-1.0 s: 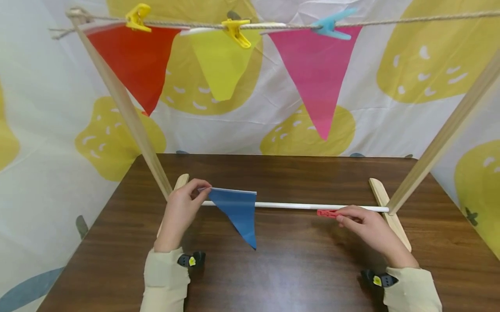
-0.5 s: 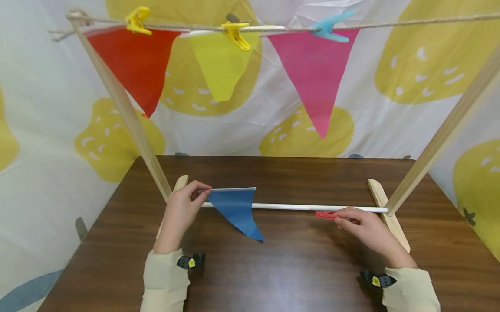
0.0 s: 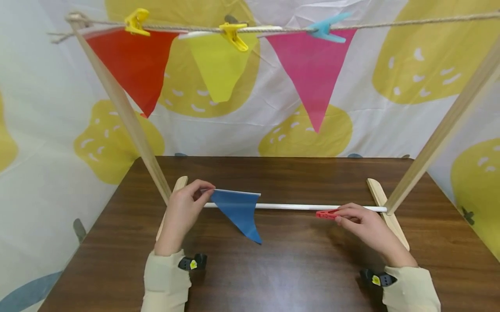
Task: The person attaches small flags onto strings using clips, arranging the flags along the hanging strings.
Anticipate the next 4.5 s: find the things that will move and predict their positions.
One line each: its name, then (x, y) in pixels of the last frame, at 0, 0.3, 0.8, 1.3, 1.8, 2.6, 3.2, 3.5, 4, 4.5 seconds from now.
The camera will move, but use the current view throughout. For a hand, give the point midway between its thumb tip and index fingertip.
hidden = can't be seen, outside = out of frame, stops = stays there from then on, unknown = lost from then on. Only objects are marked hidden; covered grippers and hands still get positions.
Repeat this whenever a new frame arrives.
blue triangular flag: (241, 210) (244, 210) (250, 210) (257, 216) (281, 229) (297, 219) (305, 201) (310, 199) (312, 193) (325, 181)
red clothespin: (328, 213) (330, 213) (328, 210) (332, 200) (344, 196) (357, 182) (367, 175) (375, 168) (390, 152) (401, 135)
left hand: (218, 188) (222, 189) (227, 188) (246, 193) (273, 203) (293, 195) (303, 182) (308, 179) (312, 171) (318, 156)
right hand: (332, 214) (333, 213) (333, 210) (336, 201) (348, 197) (363, 187) (374, 181) (381, 176) (395, 162) (408, 145)

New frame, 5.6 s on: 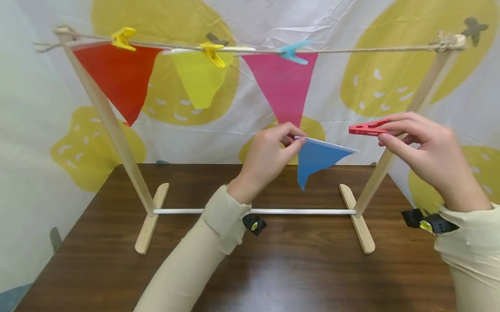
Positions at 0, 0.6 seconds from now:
blue triangular flag: (317, 157) (321, 142)
red clothespin: (369, 129) (376, 116)
left hand: (304, 141) (304, 119)
right hand: (373, 139) (382, 127)

